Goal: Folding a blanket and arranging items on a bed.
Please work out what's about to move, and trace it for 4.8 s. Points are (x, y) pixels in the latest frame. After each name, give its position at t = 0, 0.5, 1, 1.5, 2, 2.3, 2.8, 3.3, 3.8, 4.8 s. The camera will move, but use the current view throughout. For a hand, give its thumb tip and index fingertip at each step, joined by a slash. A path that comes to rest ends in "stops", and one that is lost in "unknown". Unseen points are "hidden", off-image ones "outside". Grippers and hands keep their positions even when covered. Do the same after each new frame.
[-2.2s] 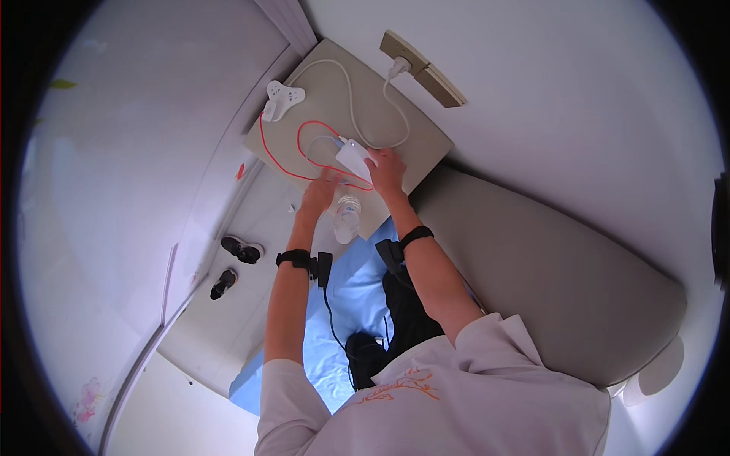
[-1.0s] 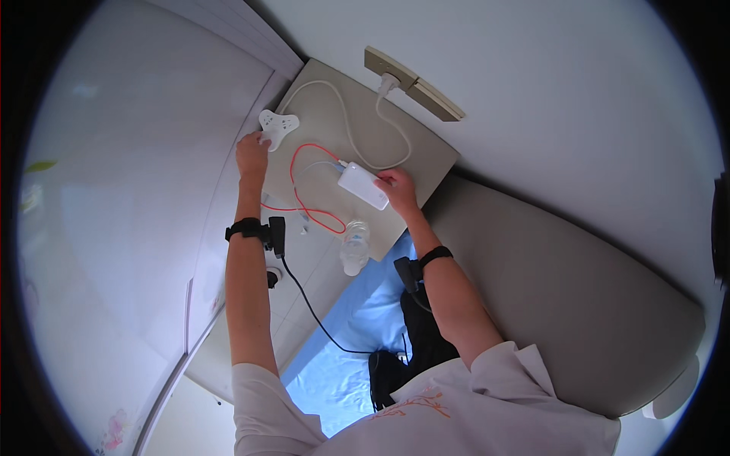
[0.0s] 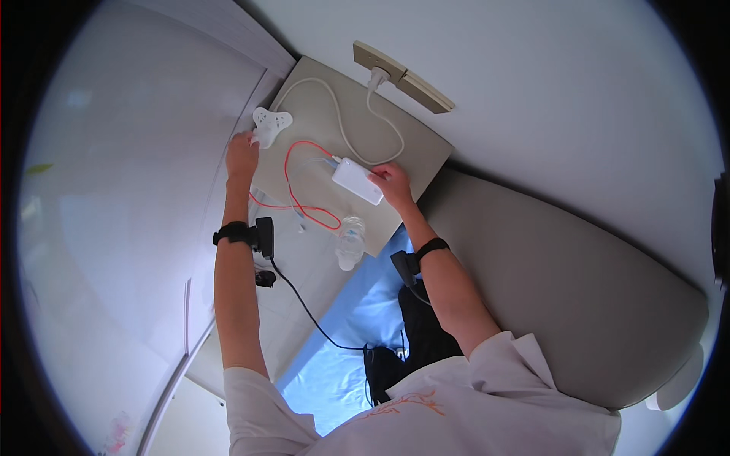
left hand: (256, 141)/(252, 141) (304, 327)/(297, 324) (340, 333)/(345, 344) (351, 332)/(346, 332) (347, 333)/(346, 335) (345, 326)/(338, 326) (338, 323)/(333, 321) (335, 322)/(333, 319) (341, 322)/(336, 321) (390, 359)/(375, 357)
right hand: (370, 177)/(374, 171) (376, 171)/(379, 163) (429, 234)/(424, 222) (422, 233)/(414, 223) (418, 234)/(412, 225) (415, 230)/(409, 222) (425, 245)/(426, 239) (459, 263)/(461, 263) (405, 286)/(402, 278) (430, 281)/(439, 269)

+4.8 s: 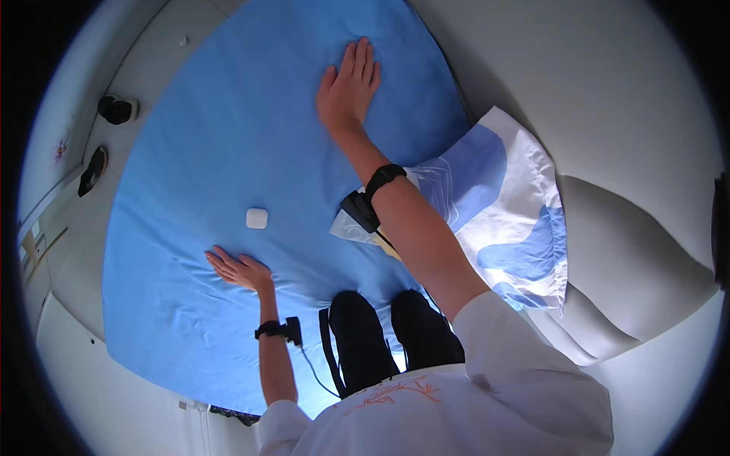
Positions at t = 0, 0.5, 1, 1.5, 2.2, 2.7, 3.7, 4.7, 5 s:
left hand: (237, 252)/(212, 245) (238, 251)/(214, 246) (238, 252)/(214, 246) (241, 253)/(215, 247) (163, 197)/(156, 217) (176, 192)/(165, 215) (178, 194)/(166, 218) (173, 196)/(163, 220) (256, 182)/(244, 155)
right hand: (333, 68)/(354, 44) (388, 119)/(392, 106) (388, 107)/(391, 107) (389, 104)/(392, 101) (388, 103)/(391, 105) (201, 68)/(198, 51) (260, 25)/(252, 19) (313, 11)/outside (316, 15)/outside

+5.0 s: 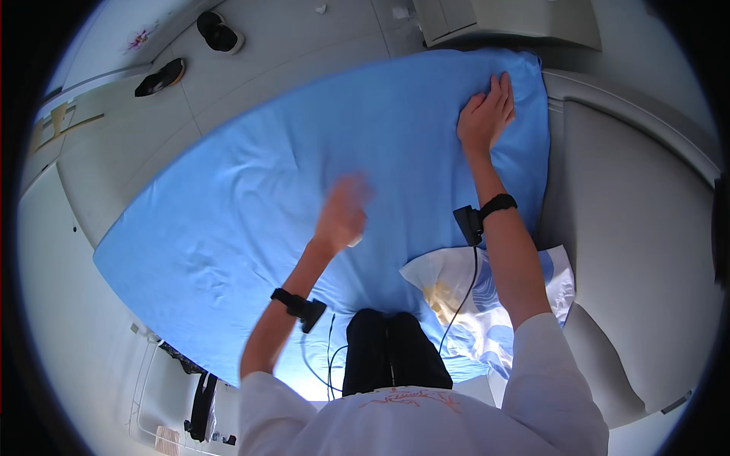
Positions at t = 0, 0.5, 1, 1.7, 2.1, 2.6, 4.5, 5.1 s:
small white earbud case: (355, 241) (355, 241) (355, 241) (339, 239) (485, 21) (507, 9) stops
blue and white patterned pillows: (488, 306) (488, 306) (488, 306) (488, 306) (488, 306) (488, 306) (488, 306) (502, 314)
left hand: (361, 201)/(364, 175) (326, 143)/(338, 116) (219, 239)/(212, 260) (356, 240)/(352, 224) (477, 24)/(468, 12) (450, 25)/(442, 16) (324, 215)/(308, 199) (447, 284)/(447, 270)
right hand: (483, 91)/(495, 76) (489, 92)/(500, 75) (480, 92)/(491, 75) (473, 95)/(486, 77) (467, 96)/(483, 78) (469, 98)/(484, 79) (481, 234)/(498, 224) (492, 348)/(496, 339)

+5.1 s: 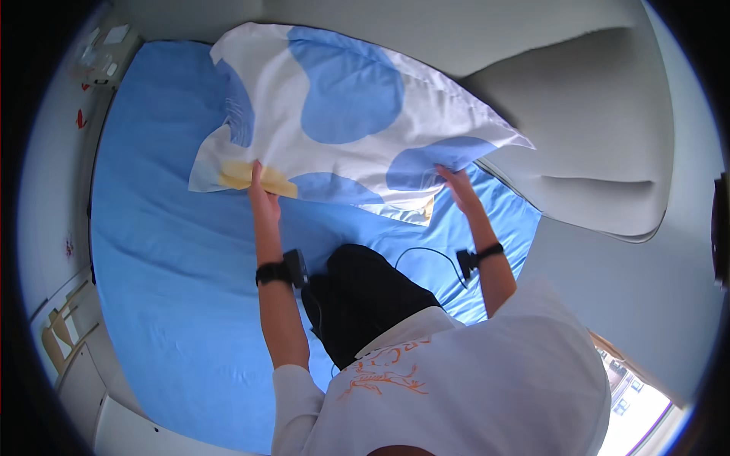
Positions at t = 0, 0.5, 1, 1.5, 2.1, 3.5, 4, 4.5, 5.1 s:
blue and white patterned pillows: (340, 120) (240, 283) (271, 351) (327, 388) (207, 321) (440, 379) (564, 385) (560, 365) (560, 365)
left hand: (256, 166)/(262, 161) (204, 285)/(218, 266) (307, 451)/(294, 430) (451, 407)/(429, 401) (361, 426)/(339, 402) (539, 372)/(534, 370) (632, 323)/(630, 321) (516, 282)/(510, 279) (353, 393)/(350, 390)
right hand: (439, 167)/(440, 158) (371, 370)/(351, 360) (448, 360)/(400, 347) (274, 356)/(213, 338) (138, 168)/(127, 224) outside outside (236, 197)/(235, 196) (238, 174)/(231, 168)

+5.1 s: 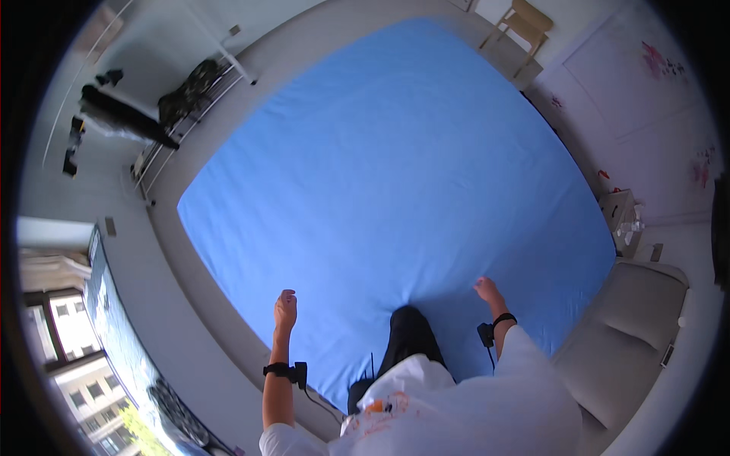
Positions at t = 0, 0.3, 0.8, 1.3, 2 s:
left hand: (292, 296)/(292, 292) (354, 190)/(339, 181) (354, 183)/(341, 173) (526, 206)/(527, 190) (517, 194)/(518, 180)
right hand: (474, 282)/(478, 277) (466, 218)/(478, 209) (472, 216)/(485, 210) (465, 213)/(469, 206) (548, 321)/(557, 322)

